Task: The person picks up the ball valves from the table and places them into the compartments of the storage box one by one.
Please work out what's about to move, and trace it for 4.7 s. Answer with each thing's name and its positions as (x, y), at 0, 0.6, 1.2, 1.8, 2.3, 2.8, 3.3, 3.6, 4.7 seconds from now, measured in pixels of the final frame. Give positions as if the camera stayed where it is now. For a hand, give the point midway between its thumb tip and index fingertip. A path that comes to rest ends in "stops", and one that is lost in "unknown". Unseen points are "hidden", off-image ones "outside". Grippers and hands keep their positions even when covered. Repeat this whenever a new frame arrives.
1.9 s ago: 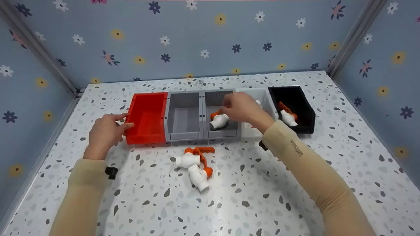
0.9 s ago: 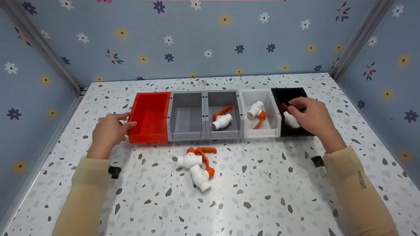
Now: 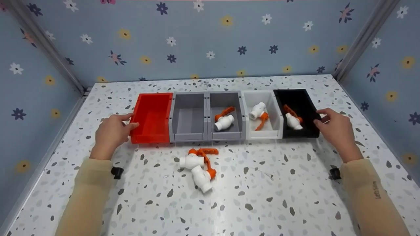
left hand: (130, 116) (130, 117) (132, 115) (159, 125) (180, 136) (189, 151) (189, 158) stops

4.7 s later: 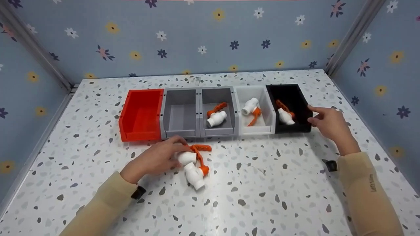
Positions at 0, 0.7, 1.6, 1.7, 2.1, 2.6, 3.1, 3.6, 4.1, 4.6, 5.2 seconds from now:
white ball valve with orange handle: (187, 157) (185, 152) (178, 139) (176, 136) (174, 126) (177, 118) (182, 114) (185, 115) (186, 115) (188, 117) (182, 118)
left hand: (182, 157) (180, 151) (173, 139) (171, 136) (170, 127) (172, 119) (177, 116) (180, 117) stops

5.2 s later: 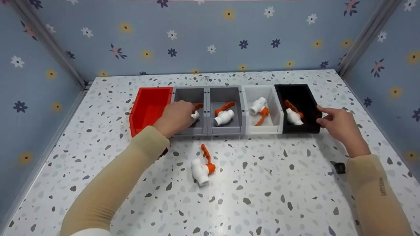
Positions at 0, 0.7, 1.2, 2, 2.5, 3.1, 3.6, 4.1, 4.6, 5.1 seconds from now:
white ball valve with orange handle: (201, 170) (201, 170) (203, 172) (204, 173) (201, 168) (186, 156) (174, 147) (164, 137) (156, 127) (154, 122)
left hand: (189, 115) (203, 166) (201, 173) (206, 176) (202, 172) (188, 157) (178, 148) (168, 137) (159, 127) (156, 120)

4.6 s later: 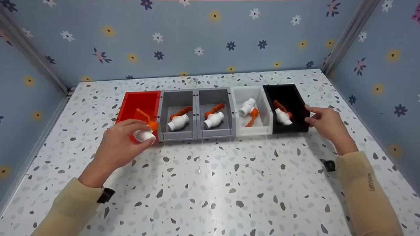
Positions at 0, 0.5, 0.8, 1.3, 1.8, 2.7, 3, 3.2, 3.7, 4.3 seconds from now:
white ball valve with orange handle: (144, 133) (141, 127) (141, 124) (139, 122) (141, 122) (143, 124) stops
left hand: (147, 133) (144, 126) (143, 122) (141, 120) (143, 121) (145, 119) (147, 120) (147, 120) (145, 122) (145, 118)

